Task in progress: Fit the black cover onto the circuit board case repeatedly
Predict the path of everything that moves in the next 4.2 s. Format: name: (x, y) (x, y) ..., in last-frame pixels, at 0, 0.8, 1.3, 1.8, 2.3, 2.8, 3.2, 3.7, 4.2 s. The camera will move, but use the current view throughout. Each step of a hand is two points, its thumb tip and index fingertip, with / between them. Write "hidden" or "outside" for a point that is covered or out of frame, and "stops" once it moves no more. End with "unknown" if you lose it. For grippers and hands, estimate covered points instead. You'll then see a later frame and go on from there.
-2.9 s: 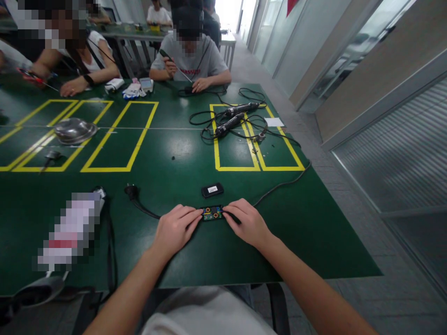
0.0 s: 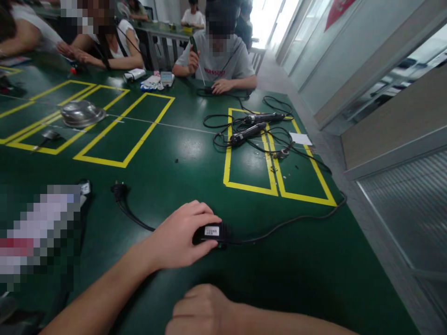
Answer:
black cover with white label: (212, 232) (215, 213) (202, 193) (204, 194) (204, 194) (204, 194) (204, 194) (213, 216) (210, 214)
circuit board case with power cord: (217, 244) (215, 221) (211, 212) (209, 213) (211, 215) stops
left hand: (215, 238)/(224, 225) (215, 221)/(219, 205) (203, 198)/(205, 184) (197, 215)/(193, 215) (195, 214)/(196, 217) (193, 214)/(195, 219) (198, 201)/(201, 189) (203, 220)/(211, 208) (202, 221)/(209, 209)

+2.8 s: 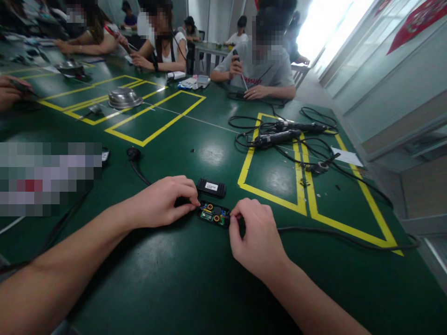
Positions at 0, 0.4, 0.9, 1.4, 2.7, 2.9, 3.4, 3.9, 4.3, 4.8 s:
black cover with white label: (212, 187) (212, 189) (216, 213) (214, 211) (205, 183) (205, 183) (205, 183) (205, 185) (214, 211) (214, 212)
left hand: (195, 206)/(196, 213) (204, 194)/(211, 183) (204, 216)/(216, 205) (203, 217)/(215, 206) (200, 209)/(197, 205) (200, 208)/(197, 209) (198, 205)/(195, 210) (203, 191)/(208, 179) (207, 217)/(219, 208) (207, 218)/(219, 207)
right hand: (234, 217)/(232, 224) (236, 217)/(230, 210) (239, 225)/(230, 203) (223, 220)/(225, 212) (226, 215)/(225, 216) (229, 216)/(228, 221) (233, 215)/(236, 225) (235, 216)/(231, 206) (227, 226)/(226, 199) (218, 219)/(221, 209)

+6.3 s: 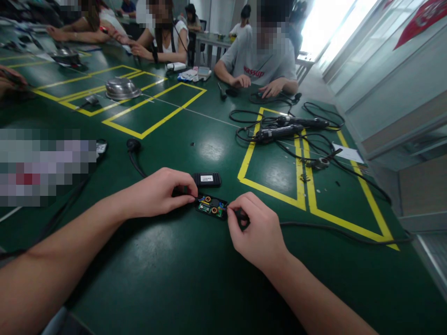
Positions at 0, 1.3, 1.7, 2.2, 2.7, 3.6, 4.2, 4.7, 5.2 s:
black cover with white label: (207, 179) (213, 204) (213, 204) (208, 181) (209, 181) (209, 181) (209, 181) (209, 183) (206, 185)
left hand: (194, 199)/(195, 203) (205, 208)/(215, 200) (205, 210)/(215, 201) (204, 186)/(205, 179) (196, 200)/(194, 202) (193, 201)/(194, 204) (193, 200)/(194, 205) (202, 184)/(208, 176) (202, 196)/(207, 187)
right hand: (232, 208)/(229, 216) (221, 213)/(222, 203) (220, 214)/(222, 204) (226, 211)/(229, 208) (227, 210)/(226, 214) (231, 212)/(230, 218) (231, 212)/(232, 219) (237, 216)/(233, 203) (228, 221)/(223, 199)

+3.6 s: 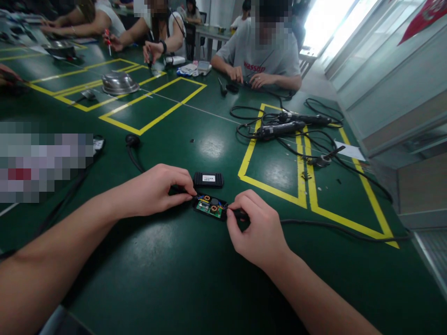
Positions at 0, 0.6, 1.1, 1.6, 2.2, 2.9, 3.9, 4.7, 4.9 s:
black cover with white label: (209, 179) (209, 179) (209, 180) (205, 183) (205, 177) (209, 204) (201, 175) stops
left hand: (192, 198)/(194, 201) (193, 197)/(194, 202) (202, 182)/(208, 173) (202, 193)/(207, 185) (197, 186)/(205, 176) (200, 212)/(212, 199) (192, 201)/(189, 199) stops
right hand: (231, 210)/(230, 216) (231, 210)/(232, 217) (237, 213)/(234, 200) (228, 219)/(223, 197) (221, 218)/(222, 191) (216, 215)/(217, 202) (224, 209)/(230, 216) (235, 203)/(231, 213) (233, 204)/(231, 214)

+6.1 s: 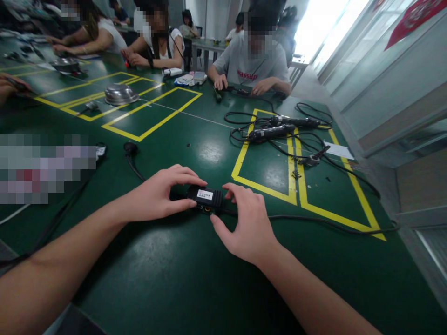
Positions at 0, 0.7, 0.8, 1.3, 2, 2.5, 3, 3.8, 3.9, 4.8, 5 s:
black cover with white label: (205, 196) (206, 203) (206, 203) (205, 203) (206, 202) (207, 203) (197, 177) stops
left hand: (198, 203)/(207, 187) (197, 208)/(209, 196) (197, 208)/(209, 196) (198, 208)/(209, 195) (198, 208)/(209, 195) (199, 208)/(209, 194) (192, 184)/(186, 181) (192, 203)/(185, 205) stops
right hand: (217, 215)/(221, 191) (212, 211)/(216, 202) (212, 211)/(216, 202) (212, 211)/(215, 202) (213, 211)/(216, 202) (214, 211)/(218, 201) (223, 204)/(227, 211) (222, 207)/(224, 214) (222, 207)/(222, 212) stops

